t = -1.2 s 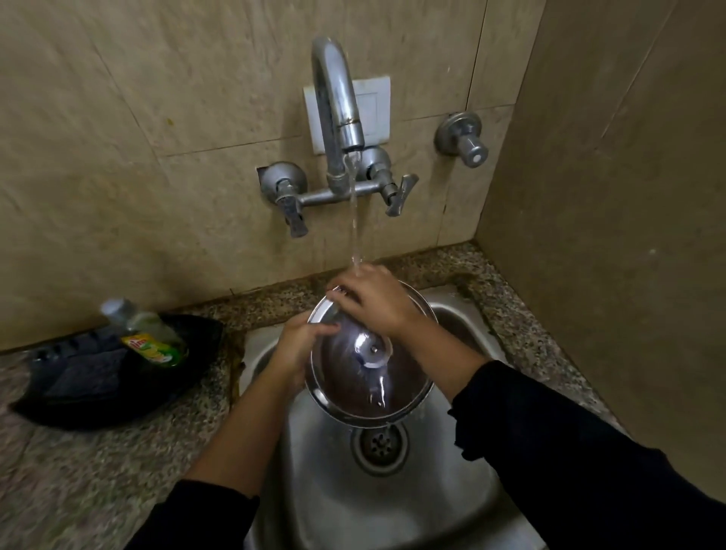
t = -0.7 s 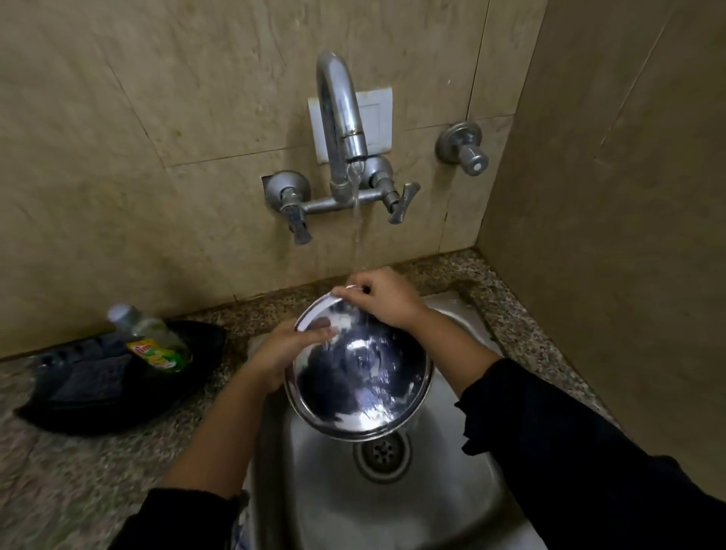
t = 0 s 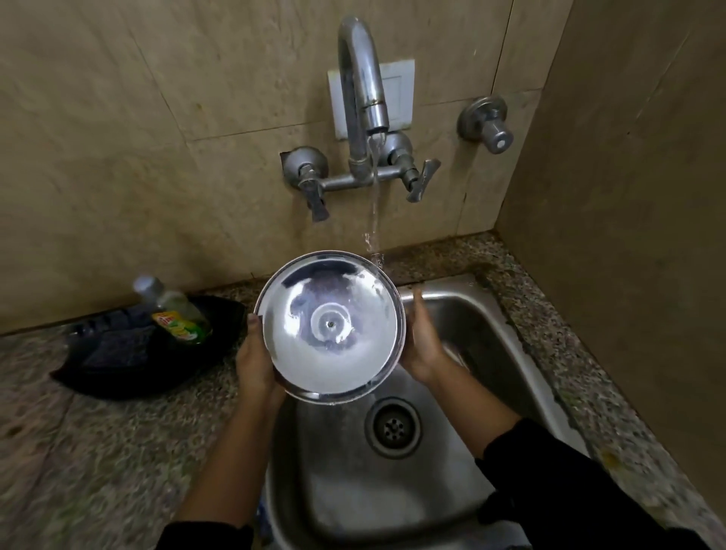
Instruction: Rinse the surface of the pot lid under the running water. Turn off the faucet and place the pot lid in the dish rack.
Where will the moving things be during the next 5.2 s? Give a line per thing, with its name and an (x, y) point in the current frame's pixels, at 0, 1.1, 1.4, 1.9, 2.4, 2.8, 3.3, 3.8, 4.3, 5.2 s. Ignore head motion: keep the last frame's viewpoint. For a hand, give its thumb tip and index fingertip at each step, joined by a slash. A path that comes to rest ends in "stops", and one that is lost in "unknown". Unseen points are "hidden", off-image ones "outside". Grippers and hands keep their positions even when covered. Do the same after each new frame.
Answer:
steel pot lid with black knob: (330, 327) (385, 338) (363, 326) (405, 302) (367, 314) (353, 328) (374, 343) (306, 317) outside outside
left hand: (258, 312)/(280, 316) (322, 308)/(352, 331) (292, 303)/(323, 300) (363, 271)/(371, 280) (324, 265)/(333, 286) (297, 296)/(309, 324) (296, 356)/(309, 360) (201, 377)/(206, 359) outside outside
right hand: (416, 289)/(375, 305) (412, 321)/(415, 334) (413, 281)/(405, 292) (462, 253)/(456, 252) (406, 189)/(417, 176) (398, 301)/(395, 293) (431, 320)/(419, 309) (370, 299)/(364, 291) outside outside

